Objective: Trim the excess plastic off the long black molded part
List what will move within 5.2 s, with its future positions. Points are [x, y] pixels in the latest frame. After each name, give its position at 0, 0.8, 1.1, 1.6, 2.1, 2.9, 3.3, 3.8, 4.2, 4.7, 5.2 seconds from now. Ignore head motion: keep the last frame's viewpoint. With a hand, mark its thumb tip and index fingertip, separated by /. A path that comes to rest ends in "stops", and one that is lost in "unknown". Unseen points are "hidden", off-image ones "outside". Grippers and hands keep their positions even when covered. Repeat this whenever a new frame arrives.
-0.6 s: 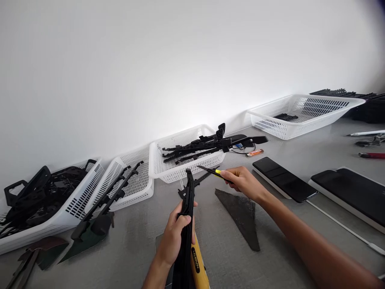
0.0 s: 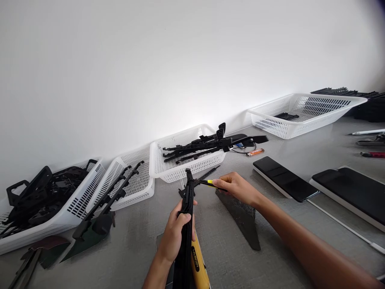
yellow-handled hand file: [211, 183] [215, 179] [216, 177] [212, 178] [212, 180] [209, 182] [204, 194] [204, 193] [205, 191] [201, 196] [199, 204]
left hand: [189, 211]/[195, 202] [189, 211]/[194, 202] [191, 211]/[196, 202] [192, 210]/[195, 199] [192, 210]/[194, 200] [191, 208]/[192, 198] [194, 206]/[196, 207] [197, 206]/[195, 213] [196, 207]/[197, 205] [189, 205]/[191, 197] [189, 205]/[189, 197]
right hand: [210, 181]/[224, 191] [213, 174]/[226, 186] [214, 173]/[225, 186] [211, 176]/[220, 187] [211, 178]/[217, 186] [209, 181]/[218, 189] [204, 194]/[213, 197] [205, 193]/[214, 197] [206, 190]/[214, 195] [201, 196]/[210, 199] [199, 202]/[216, 207]

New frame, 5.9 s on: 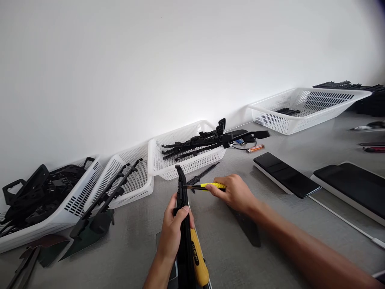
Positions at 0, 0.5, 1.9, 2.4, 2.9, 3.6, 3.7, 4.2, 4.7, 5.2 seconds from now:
yellow-handled hand file: [206, 186] [206, 184] [202, 198] [204, 194] [210, 179] [210, 186] [211, 186] [210, 183] [211, 180] [208, 189]
left hand: [188, 202]/[189, 194] [188, 203]/[188, 194] [189, 203]/[188, 195] [189, 203]/[188, 194] [186, 202]/[188, 191] [183, 203]/[185, 185] [183, 202]/[185, 185] [183, 202]/[185, 186] [184, 202]/[185, 185] [180, 198]/[185, 187]
right hand: [205, 185]/[222, 195] [206, 183]/[222, 192] [200, 197]/[219, 202] [203, 193]/[222, 199] [209, 178]/[226, 188] [208, 185]/[227, 192] [209, 184]/[227, 191] [209, 181]/[226, 189] [211, 178]/[227, 188] [207, 188]/[225, 194]

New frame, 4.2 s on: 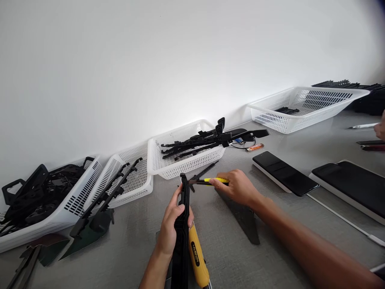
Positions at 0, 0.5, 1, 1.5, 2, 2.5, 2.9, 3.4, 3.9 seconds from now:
long black molded plastic part: [182, 237] [183, 237] [183, 236] [185, 228] [183, 225] [182, 224] [182, 223] stops
yellow-handled hand file: [209, 181] [210, 179] [207, 188] [209, 179] [202, 195] [200, 195] [201, 193] [199, 194] [199, 191]
left hand: [183, 201]/[185, 185] [183, 200]/[185, 184] [179, 197]/[185, 186] [179, 195]/[192, 190] [173, 194]/[186, 191] [172, 195]/[185, 192] [173, 195]/[185, 194] [174, 195]/[186, 195] [177, 195]/[186, 194]
right hand: [209, 179]/[226, 188] [210, 177]/[226, 187] [206, 187]/[224, 193] [208, 178]/[225, 187] [201, 194]/[217, 199] [201, 194]/[215, 200] [202, 192]/[215, 198] [201, 193]/[211, 199] [201, 191]/[214, 197]

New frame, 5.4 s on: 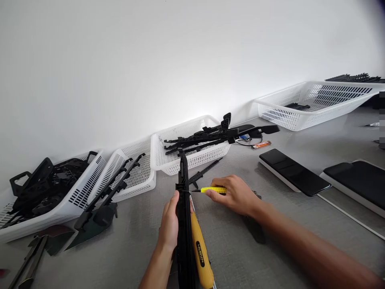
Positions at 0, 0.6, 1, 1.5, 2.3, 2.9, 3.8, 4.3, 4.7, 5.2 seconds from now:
long black molded plastic part: [184, 215] [183, 214] [181, 214] [181, 214] [184, 213] [183, 212] [186, 207] [185, 204] [184, 201] [183, 198]
yellow-handled hand file: [205, 190] [205, 190] [204, 195] [204, 193] [207, 191] [206, 198] [208, 183] [207, 189] stops
left hand: [179, 190]/[188, 204] [175, 188]/[186, 201] [174, 188]/[184, 199] [172, 188]/[183, 198] [180, 190]/[190, 198] [179, 189]/[188, 199] [182, 189]/[193, 202] unknown
right hand: [204, 191]/[219, 196] [205, 190]/[223, 195] [204, 198]/[222, 198] [203, 197]/[219, 200] [204, 193]/[225, 197] [205, 198]/[227, 199] [207, 182]/[224, 191] [205, 188]/[225, 194] [207, 188]/[227, 194] [206, 189]/[224, 195]

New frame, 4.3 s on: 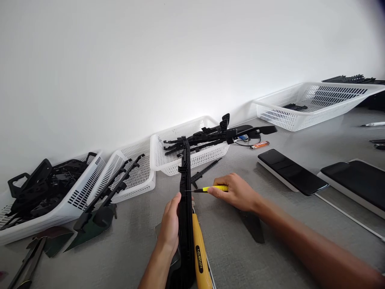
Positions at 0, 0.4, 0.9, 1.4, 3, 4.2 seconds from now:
long black molded plastic part: [184, 204] [184, 201] [183, 198] [183, 196] [182, 195] [181, 193]
yellow-handled hand file: [207, 189] [207, 191] [206, 191] [206, 188] [207, 187] [198, 191]
right hand: [205, 188]/[225, 194] [206, 188]/[226, 193] [205, 189]/[223, 195] [204, 187]/[225, 193] [206, 185]/[226, 193] [198, 192]/[214, 201]

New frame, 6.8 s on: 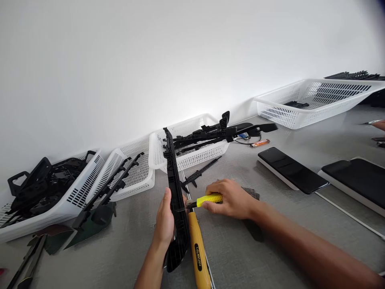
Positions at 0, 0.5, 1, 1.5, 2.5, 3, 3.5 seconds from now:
long black molded plastic part: [175, 189] [175, 188] [178, 189] [182, 190] [183, 192] [181, 191] [181, 174]
yellow-handled hand file: [201, 201] [204, 195] [207, 183] [203, 199] [203, 198] [203, 190] [207, 184]
right hand: [201, 203]/[217, 202] [202, 197]/[223, 199] [204, 183]/[225, 190] [203, 201]/[216, 202] [201, 198]/[218, 202] [204, 192]/[222, 196] [205, 184]/[221, 190]

